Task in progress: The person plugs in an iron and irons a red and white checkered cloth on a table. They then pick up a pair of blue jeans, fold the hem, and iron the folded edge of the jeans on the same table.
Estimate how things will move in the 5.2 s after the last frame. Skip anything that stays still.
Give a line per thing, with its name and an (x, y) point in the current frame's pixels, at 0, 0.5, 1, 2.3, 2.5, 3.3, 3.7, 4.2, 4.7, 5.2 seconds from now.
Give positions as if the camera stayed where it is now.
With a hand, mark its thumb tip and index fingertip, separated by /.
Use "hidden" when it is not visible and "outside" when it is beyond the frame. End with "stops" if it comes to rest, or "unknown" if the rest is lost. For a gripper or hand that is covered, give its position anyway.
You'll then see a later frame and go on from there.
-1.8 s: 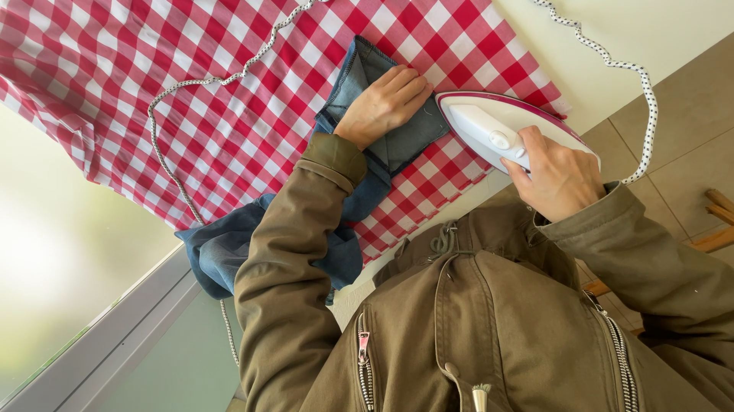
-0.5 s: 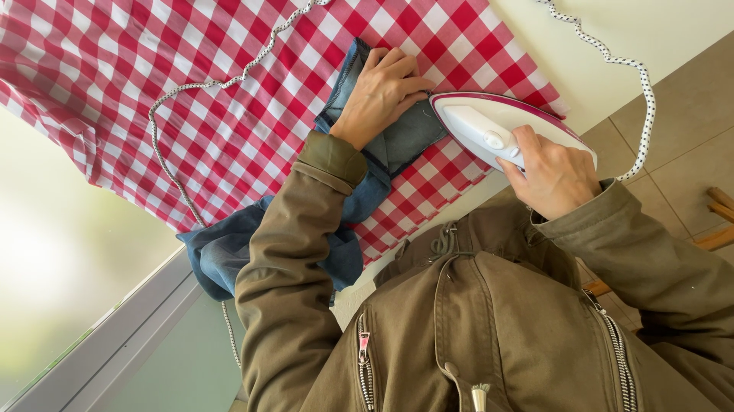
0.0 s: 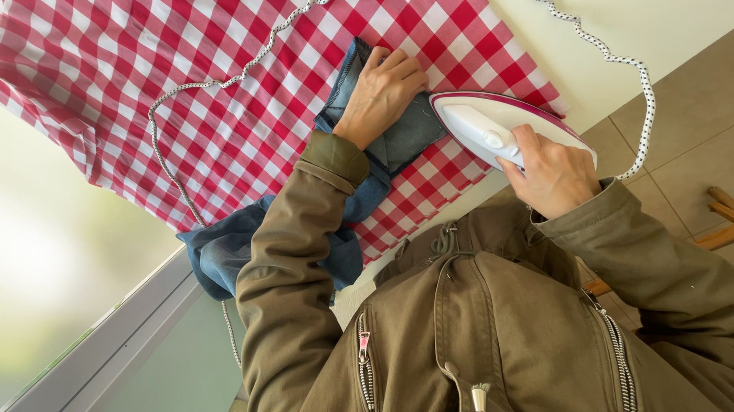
white and magenta steam iron: (502, 136) (502, 137) (505, 135) (503, 135) (502, 134) (502, 132) (501, 130) (497, 123) (496, 120) (494, 115)
left hand: (425, 86)/(422, 84) (416, 57)/(418, 45) (402, 84)/(402, 84) (407, 92)/(419, 79) (409, 88)/(420, 76) (407, 89)/(417, 77) (405, 85)/(415, 73) (401, 76)/(412, 61) (398, 71)/(409, 56) (400, 70)/(407, 59)
right hand: (501, 162)/(521, 144) (501, 162)/(521, 143) (503, 161)/(523, 144) (500, 158)/(521, 143) (499, 157)/(520, 140) (499, 155)/(521, 138) (498, 151)/(520, 136) (495, 145)/(514, 128) (495, 142)/(516, 127) (491, 137)/(514, 120)

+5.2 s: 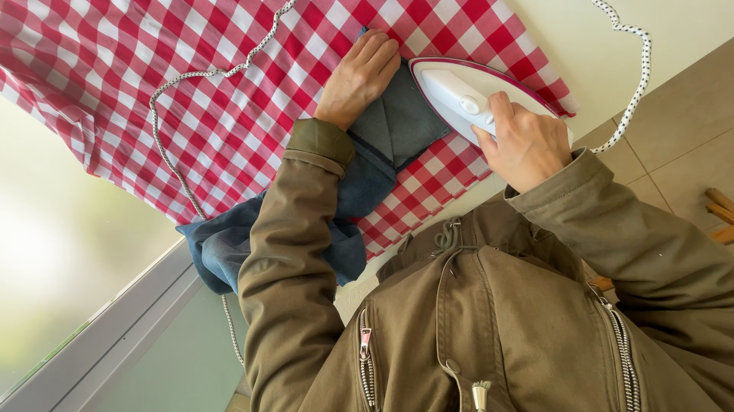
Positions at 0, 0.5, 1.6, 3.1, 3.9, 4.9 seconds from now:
white and magenta steam iron: (479, 105) (486, 107) (539, 137) (488, 107) (482, 103) (471, 93)
left hand: (387, 62)/(393, 52) (386, 64)/(393, 51) (391, 74)/(408, 58) (391, 71)/(408, 53) (385, 54)/(388, 50) (376, 46)/(375, 40)
right hand: (477, 128)/(499, 111) (485, 131)/(502, 105) (540, 161)/(560, 135) (487, 129)/(506, 106) (481, 126)/(500, 103) (470, 116)/(489, 94)

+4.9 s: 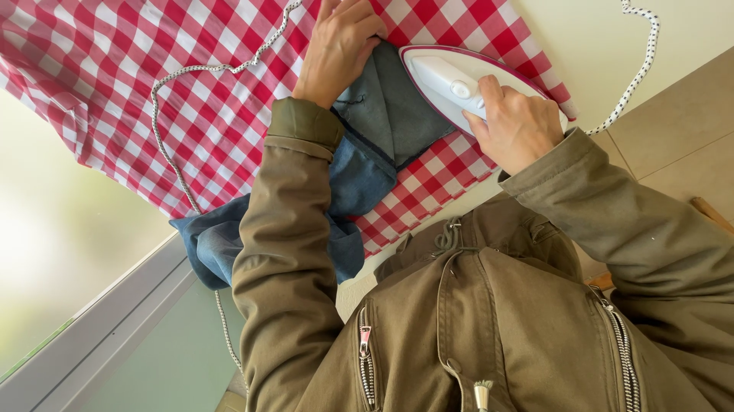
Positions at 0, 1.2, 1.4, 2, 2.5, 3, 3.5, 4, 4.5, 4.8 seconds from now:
white and magenta steam iron: (471, 92) (464, 86) (464, 86) (463, 83) (459, 86) (462, 80) (462, 66) (463, 69) (472, 65) (479, 48)
left hand: (378, 41)/(378, 34) (372, 37)/(378, 31) (369, 41)/(380, 33) (372, 49)/(380, 36) (377, 35)/(373, 30) (379, 57)/(382, 18) (481, 281)/(493, 250) (446, 233)/(425, 213) (418, 237)/(409, 219) (421, 239)/(412, 223)
right hand: (470, 114)/(490, 92) (462, 105)/(482, 79) (462, 104)/(482, 80) (460, 105)/(481, 79) (455, 105)/(475, 74) (457, 100)/(476, 74) (466, 72)/(488, 33) (463, 68)/(486, 22) (468, 55)/(483, 3) (471, 38)/outside

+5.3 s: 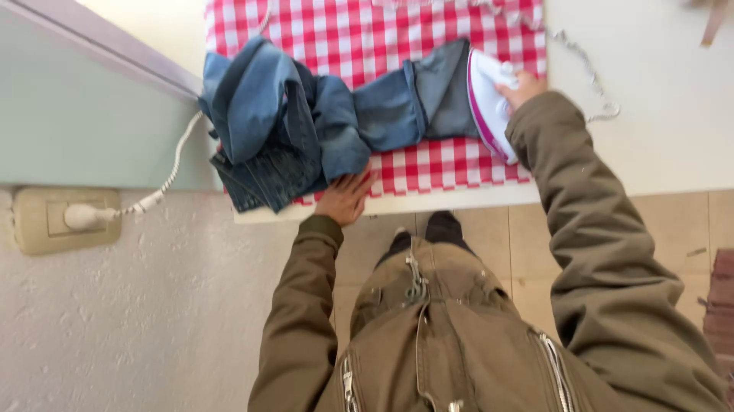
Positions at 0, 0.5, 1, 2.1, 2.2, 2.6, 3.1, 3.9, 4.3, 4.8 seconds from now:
white and magenta steam iron: (493, 101) (487, 99) (488, 98) (490, 98) (490, 97) (505, 112) (518, 152) (557, 110) (507, 93) (493, 97)
left hand: (364, 197)/(374, 174) (363, 194)/(375, 171) (364, 194)/(376, 171) (365, 194)/(377, 169) (365, 194)/(378, 169) (368, 194)/(379, 169) (368, 195)/(381, 170) (432, 113)/(442, 88) (454, 61)/(447, 30) (455, 58)/(450, 53)
right hand: (498, 77)/(509, 69) (487, 81)/(502, 80) (489, 83)/(506, 81) (492, 81)/(511, 79) (493, 82)/(510, 78) (505, 100)/(522, 95) (516, 143)/(534, 137) (557, 114)/(581, 112) (507, 98)/(524, 94) (489, 108)/(509, 104)

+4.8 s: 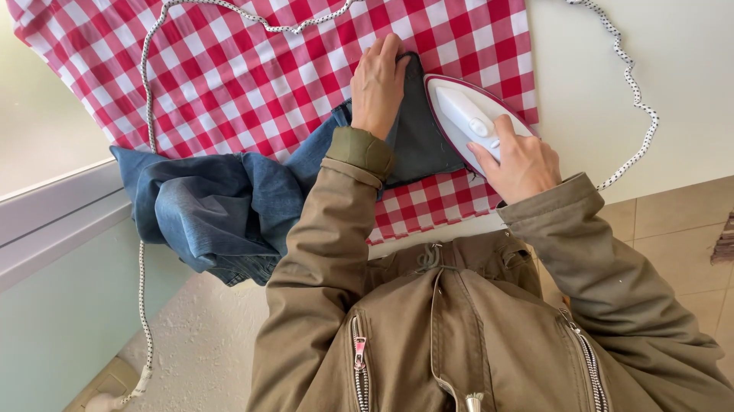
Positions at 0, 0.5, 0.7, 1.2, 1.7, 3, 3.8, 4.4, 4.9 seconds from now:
white and magenta steam iron: (474, 124) (461, 122) (477, 125) (494, 140) (501, 135) (481, 167) (478, 162) (465, 141) (458, 131)
blue jeans: (279, 192) (278, 196) (277, 195) (274, 188) (269, 191) (259, 193) (255, 194) stops
left hand: (406, 54)/(395, 52) (404, 56)/(396, 54) (403, 57)/(395, 53) (409, 83)/(418, 73) (410, 90)/(411, 86) (414, 115)/(427, 102) (399, 124)/(427, 101) (381, 104)/(416, 77) (395, 73)/(403, 46)
right hand: (471, 146)/(498, 128) (458, 141)/(483, 125) (474, 141)/(497, 121) (493, 159)/(521, 137) (499, 151)/(523, 130) (475, 185)/(500, 176) (470, 184)/(496, 174) (457, 160)/(483, 148) (449, 150)/(477, 138)

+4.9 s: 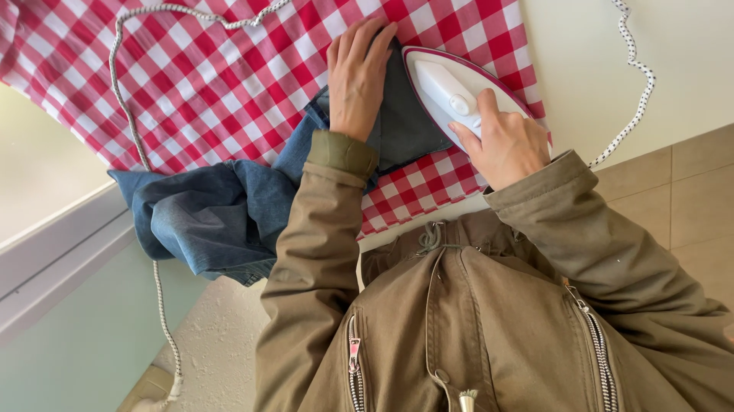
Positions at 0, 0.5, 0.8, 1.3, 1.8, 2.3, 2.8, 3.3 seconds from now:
blue jeans: (268, 193) (267, 195) (266, 193) (266, 193) (263, 193) (270, 186) (271, 174) (271, 162)
left hand: (387, 50)/(389, 20) (383, 46)/(389, 37) (383, 38)/(385, 25) (378, 47)/(358, 26) (322, 68)/(305, 64) (346, 44)/(365, 5) (375, 33)/(381, 18) (370, 38)/(376, 11)

